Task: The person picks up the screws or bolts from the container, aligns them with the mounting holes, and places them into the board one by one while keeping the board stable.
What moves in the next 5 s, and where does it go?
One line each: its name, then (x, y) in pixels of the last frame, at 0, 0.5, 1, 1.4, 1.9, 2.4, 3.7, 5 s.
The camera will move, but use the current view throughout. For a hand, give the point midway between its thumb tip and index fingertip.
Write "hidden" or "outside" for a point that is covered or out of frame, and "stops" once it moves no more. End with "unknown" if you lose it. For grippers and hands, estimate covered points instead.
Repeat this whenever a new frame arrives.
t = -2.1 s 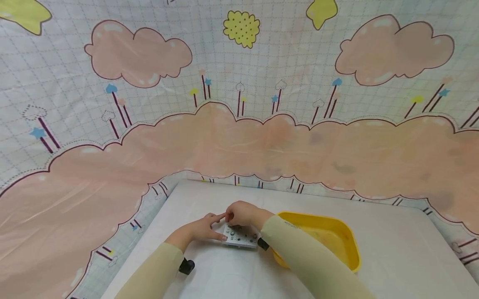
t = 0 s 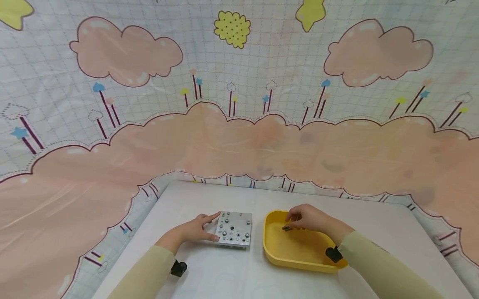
small metal screw: (288, 229) (288, 229) (288, 229) (289, 229) (291, 233) (290, 231) (257, 220) (238, 231)
right hand: (282, 224) (286, 230) (285, 231) (287, 233) (289, 234) (285, 229) (250, 219) (232, 231)

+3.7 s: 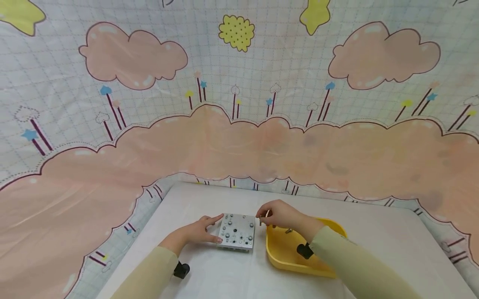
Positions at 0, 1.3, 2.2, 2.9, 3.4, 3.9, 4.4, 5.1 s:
small metal screw: (260, 223) (241, 234) stops
right hand: (253, 221) (236, 233) (235, 236) (238, 232) (261, 227) (285, 231) stops

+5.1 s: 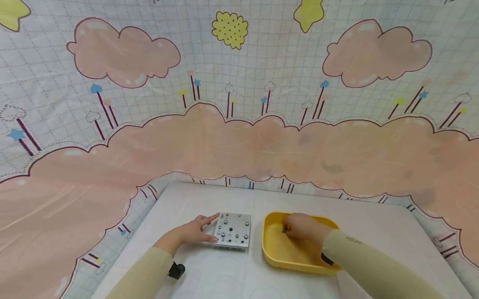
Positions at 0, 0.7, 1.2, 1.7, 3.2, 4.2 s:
small metal screw: (284, 230) (285, 233) (284, 229) (279, 221) (231, 225) (229, 226)
right hand: (281, 233) (281, 234) (277, 231) (272, 221) (226, 226) (224, 228)

